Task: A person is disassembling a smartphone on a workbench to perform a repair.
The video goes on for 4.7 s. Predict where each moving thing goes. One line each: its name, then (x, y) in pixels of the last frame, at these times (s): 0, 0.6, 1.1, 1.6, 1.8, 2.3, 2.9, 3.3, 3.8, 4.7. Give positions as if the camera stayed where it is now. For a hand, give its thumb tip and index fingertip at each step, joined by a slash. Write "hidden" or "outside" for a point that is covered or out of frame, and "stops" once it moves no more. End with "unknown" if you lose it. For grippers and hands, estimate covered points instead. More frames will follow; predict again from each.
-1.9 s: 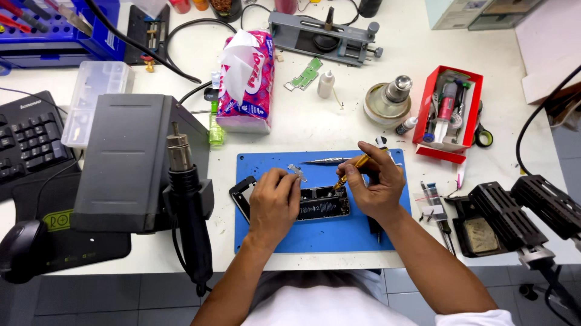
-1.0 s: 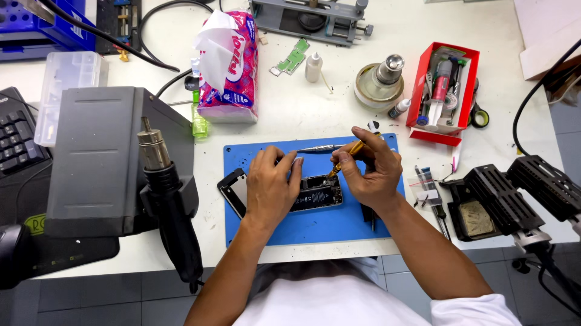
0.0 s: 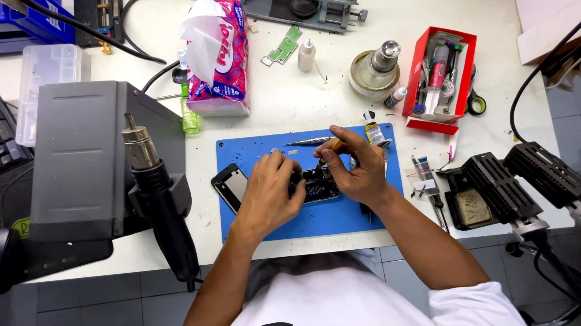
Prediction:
left hand: (301, 181)/(300, 171) (305, 189)/(301, 179) (302, 186)/(299, 177) (297, 183)/(295, 182) (297, 183)/(295, 184) (294, 182)/(297, 180) (297, 183)/(302, 176) (297, 180)/(300, 166) (293, 180)/(297, 171) (290, 178)/(295, 178)

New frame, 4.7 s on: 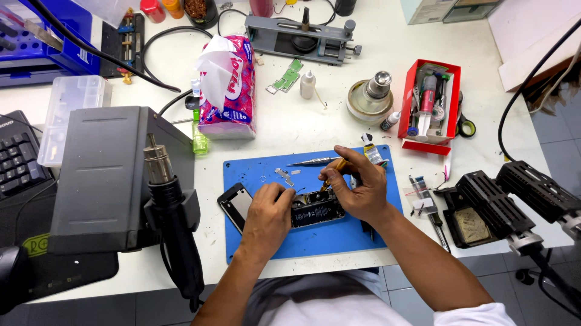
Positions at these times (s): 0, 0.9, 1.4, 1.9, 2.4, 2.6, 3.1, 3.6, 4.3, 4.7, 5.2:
yellow precision screwdriver: (333, 170) (334, 169) (333, 170) (333, 171) (334, 171) (338, 172) (341, 163) (357, 177) (359, 187) (362, 190) (361, 193)
left hand: (290, 196)/(294, 196) (281, 204)/(287, 195) (279, 201)/(287, 197) (285, 199)/(290, 194) (316, 202)/(311, 195) (316, 198)/(313, 198) (323, 192)/(318, 194) (327, 213)/(323, 198) stops
right hand: (330, 170)/(335, 145) (329, 170)/(335, 146) (328, 171)/(334, 147) (328, 170)/(334, 147) (329, 170)/(338, 143) (332, 168)/(343, 141) (336, 162)/(348, 134) (350, 174)/(356, 150) (348, 186)/(348, 167) (354, 191)/(357, 171) (353, 192)/(357, 174)

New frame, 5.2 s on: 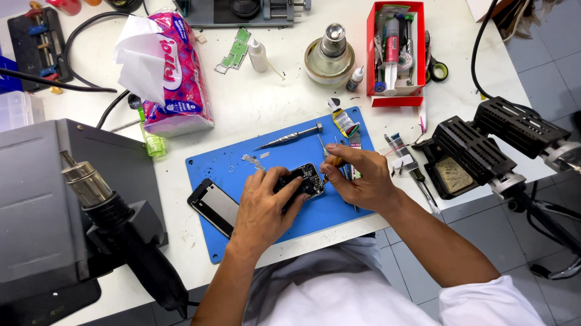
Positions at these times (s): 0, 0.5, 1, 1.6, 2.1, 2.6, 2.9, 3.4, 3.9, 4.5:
left hand: (303, 195)/(301, 180) (304, 195)/(300, 181) (303, 194)/(300, 181) (304, 194)/(299, 182) (304, 192)/(298, 180) (295, 184)/(293, 176) (295, 185)/(296, 179) (298, 188)/(297, 181) stops
right hand: (327, 165)/(326, 145) (318, 186)/(313, 178) (324, 184)/(314, 174) (324, 186)/(316, 180) (327, 181)/(318, 175) (327, 185)/(318, 173) (326, 181)/(314, 163) (324, 183)/(312, 166) (317, 190)/(310, 174) (324, 185)/(313, 165)

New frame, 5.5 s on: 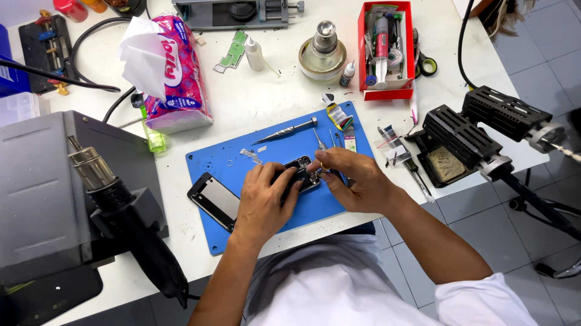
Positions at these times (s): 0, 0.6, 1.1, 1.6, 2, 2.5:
yellow precision screwdriver: hidden hidden (329, 168) (333, 157) (327, 154) (333, 160)
right hand: (321, 175)/(310, 155) (329, 174)/(319, 164) (324, 174)/(317, 153) (333, 161)/(336, 130) (329, 156)/(334, 125) (331, 162)/(333, 137)

